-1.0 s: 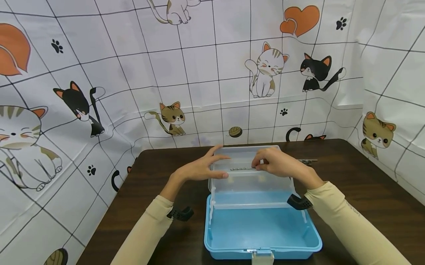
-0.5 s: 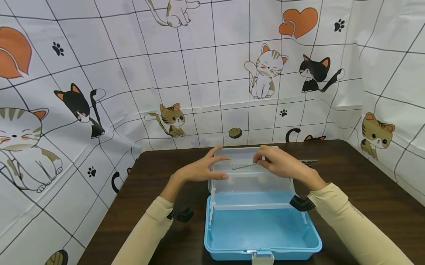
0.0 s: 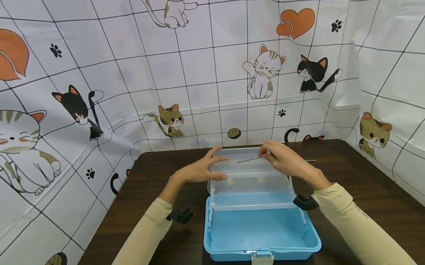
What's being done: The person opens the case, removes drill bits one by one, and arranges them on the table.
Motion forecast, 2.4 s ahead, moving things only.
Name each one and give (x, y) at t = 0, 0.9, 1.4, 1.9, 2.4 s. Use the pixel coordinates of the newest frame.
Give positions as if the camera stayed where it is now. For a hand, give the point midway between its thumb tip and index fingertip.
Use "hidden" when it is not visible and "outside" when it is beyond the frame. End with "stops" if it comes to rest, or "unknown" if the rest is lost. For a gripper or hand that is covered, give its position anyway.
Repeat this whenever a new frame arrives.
thin metal drill bit: (250, 160) (272, 154) (289, 148) (297, 152) (298, 165)
right hand: (258, 156) (282, 150) (293, 146) (303, 150) (304, 163)

